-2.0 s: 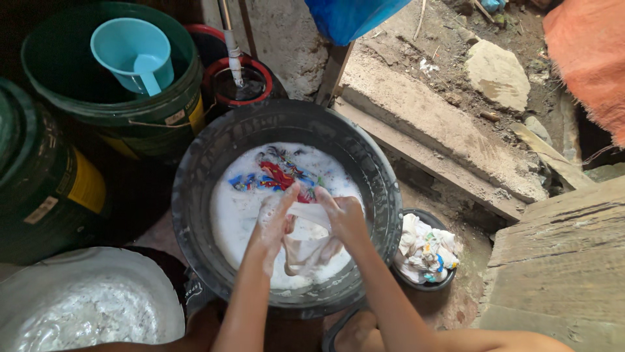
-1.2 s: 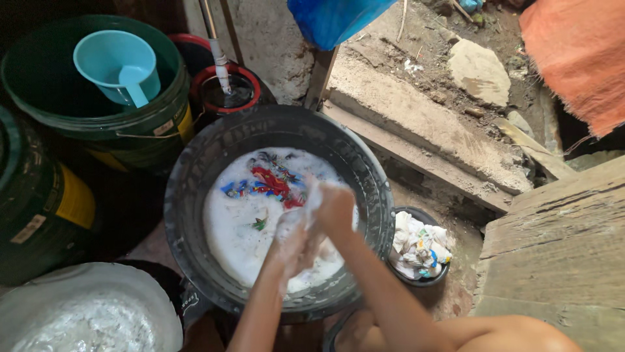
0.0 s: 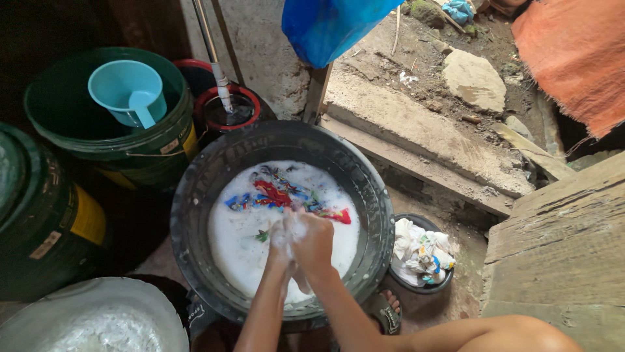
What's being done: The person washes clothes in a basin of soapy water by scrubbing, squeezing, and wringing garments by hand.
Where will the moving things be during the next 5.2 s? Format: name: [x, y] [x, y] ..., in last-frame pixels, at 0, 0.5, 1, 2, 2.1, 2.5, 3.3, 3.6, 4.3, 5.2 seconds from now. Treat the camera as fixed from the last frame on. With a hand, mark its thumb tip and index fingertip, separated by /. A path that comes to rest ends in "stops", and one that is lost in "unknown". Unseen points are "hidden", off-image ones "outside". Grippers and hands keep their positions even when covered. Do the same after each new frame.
small white garment: [294, 244] [309, 234] [318, 225] [307, 248] [303, 253] [310, 232] [305, 241] [280, 242] [289, 248] [303, 236]
left hand: [300, 214]/[304, 231] [302, 212]/[297, 232] [308, 219]/[309, 224] [317, 220]/[317, 234] [309, 224]/[310, 233] [289, 221]/[291, 228] [290, 204]/[285, 226] [289, 201]/[284, 226] [282, 209]/[273, 232] [301, 209]/[300, 229]
right hand: [287, 212]/[295, 225] [319, 196]/[322, 215] [330, 194]/[329, 198] [321, 188]/[327, 201] [319, 190]/[315, 200] [347, 204]/[326, 204] [329, 235]/[328, 236] [320, 235]/[315, 214] [312, 250]/[316, 252] [303, 213]/[315, 231]

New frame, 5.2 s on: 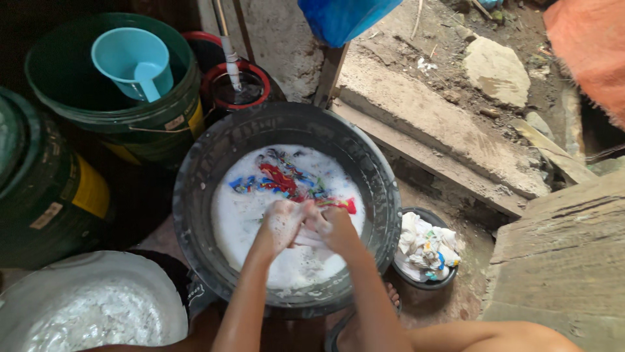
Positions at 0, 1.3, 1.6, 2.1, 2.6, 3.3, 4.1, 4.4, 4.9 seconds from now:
small white garment: [307, 231] [304, 229] [317, 245] [290, 238] [298, 244] [305, 247] [296, 250] [295, 250] [303, 233]
left hand: [306, 204]/[304, 224] [315, 219]/[311, 230] [318, 253]/[306, 255] [276, 219]/[276, 228] [305, 226]/[308, 232] [297, 228]/[305, 231] [303, 235]/[311, 235] [312, 234]/[317, 231] [306, 242]/[314, 230]
right hand: [309, 207]/[319, 226] [317, 197]/[317, 205] [324, 166]/[325, 172] [341, 219]/[327, 215] [309, 208]/[311, 215] [318, 207]/[319, 211] [310, 207]/[318, 208] [304, 218]/[306, 222] [349, 218]/[327, 215]

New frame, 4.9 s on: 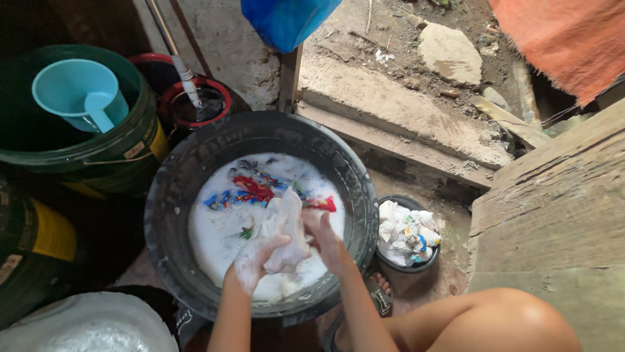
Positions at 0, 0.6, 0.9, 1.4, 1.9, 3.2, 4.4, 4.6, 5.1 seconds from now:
small white garment: [284, 233] [276, 256] [294, 254] [286, 230] [283, 240] [287, 240] [286, 241] [281, 254] [293, 250]
left hand: [287, 242]/[295, 228] [294, 232]/[297, 226] [308, 258]/[310, 250] [266, 237]/[271, 208] [265, 219]/[273, 220] [263, 220]/[272, 217] [270, 218]/[273, 215] [291, 229]/[297, 227] [270, 264]/[274, 263]
right hand: [327, 211]/[307, 212] [283, 233]/[284, 230] [316, 208]/[318, 211] [315, 211]/[306, 211] [304, 220]/[290, 216] [313, 228]/[302, 216] [296, 220]/[291, 216] [282, 225]/[291, 225] [305, 228]/[304, 234]

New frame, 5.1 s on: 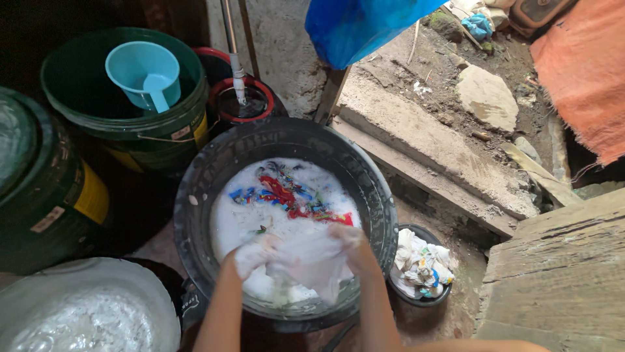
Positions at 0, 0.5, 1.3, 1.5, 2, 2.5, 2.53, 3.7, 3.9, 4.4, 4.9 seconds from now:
small white garment: [308, 256] [299, 258] [306, 256] [310, 257] [297, 237] [308, 254] [308, 257] [310, 256] [296, 255] [306, 247] [294, 252]
left hand: [283, 265]/[286, 265] [313, 258]/[316, 258] [316, 230]/[326, 231] [317, 245]/[328, 248] [276, 215]/[286, 219] [313, 241]/[322, 252] [313, 245]/[321, 256] [300, 241]/[314, 243] [298, 235]/[312, 238] [308, 239]/[314, 240] [274, 231]/[281, 231]
right hand: [323, 236]/[321, 242] [306, 216]/[311, 216] [318, 211]/[324, 206] [324, 191]/[324, 201] [336, 236]/[328, 230] [324, 212]/[327, 220] [327, 209]/[330, 217] [318, 220]/[327, 219] [312, 228]/[304, 239] [333, 243]/[331, 232] [314, 244]/[311, 239]

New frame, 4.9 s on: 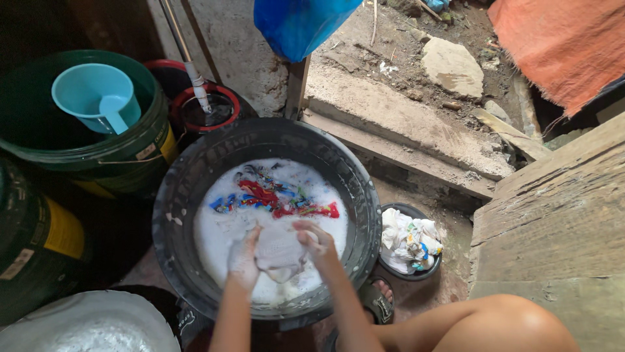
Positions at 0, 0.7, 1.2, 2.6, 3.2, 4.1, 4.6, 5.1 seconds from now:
small white garment: [279, 250] [296, 241] [284, 258] [279, 231] [275, 238] [292, 249] [278, 253] [290, 232]
left hand: [258, 232]/[265, 231] [284, 248]/[285, 253] [293, 237]/[300, 234] [253, 217]/[270, 215] [268, 228]/[277, 225] [272, 230]/[279, 239] [280, 227]/[286, 236] [277, 228]/[283, 220]
right hand: [297, 239]/[294, 234] [331, 208]/[324, 211] [291, 226]/[293, 232] [325, 232]/[326, 225] [277, 259]/[284, 229] [305, 228]/[303, 226] [277, 239]/[292, 234] [312, 226]/[312, 218]

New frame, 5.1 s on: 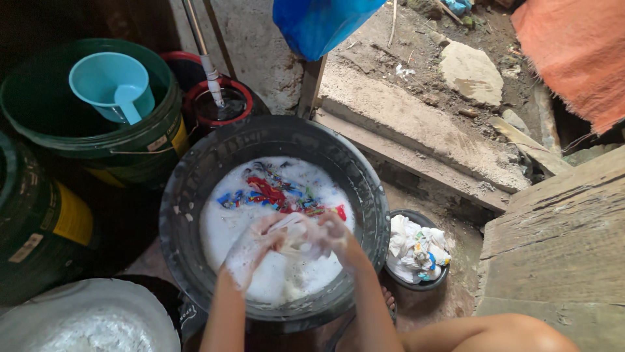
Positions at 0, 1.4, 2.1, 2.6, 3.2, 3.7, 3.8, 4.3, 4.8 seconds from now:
small white garment: [296, 236] [284, 253] [303, 254] [299, 253] [295, 246] [303, 258] [305, 256] [294, 231] [286, 256]
left hand: [283, 232]/[289, 224] [284, 228]/[299, 228] [289, 215]/[284, 238] [307, 231]/[318, 238] [285, 224]/[286, 217] [315, 249]/[318, 247] [315, 255]/[319, 254] [293, 226]/[294, 218] [275, 227]/[284, 227]
right hand: [318, 231]/[318, 223] [285, 230]/[291, 235] [312, 235]/[318, 240] [310, 198]/[316, 200] [323, 236]/[314, 233] [307, 209]/[314, 207] [313, 205]/[316, 214] [312, 253]/[308, 234] [317, 236]/[302, 234]

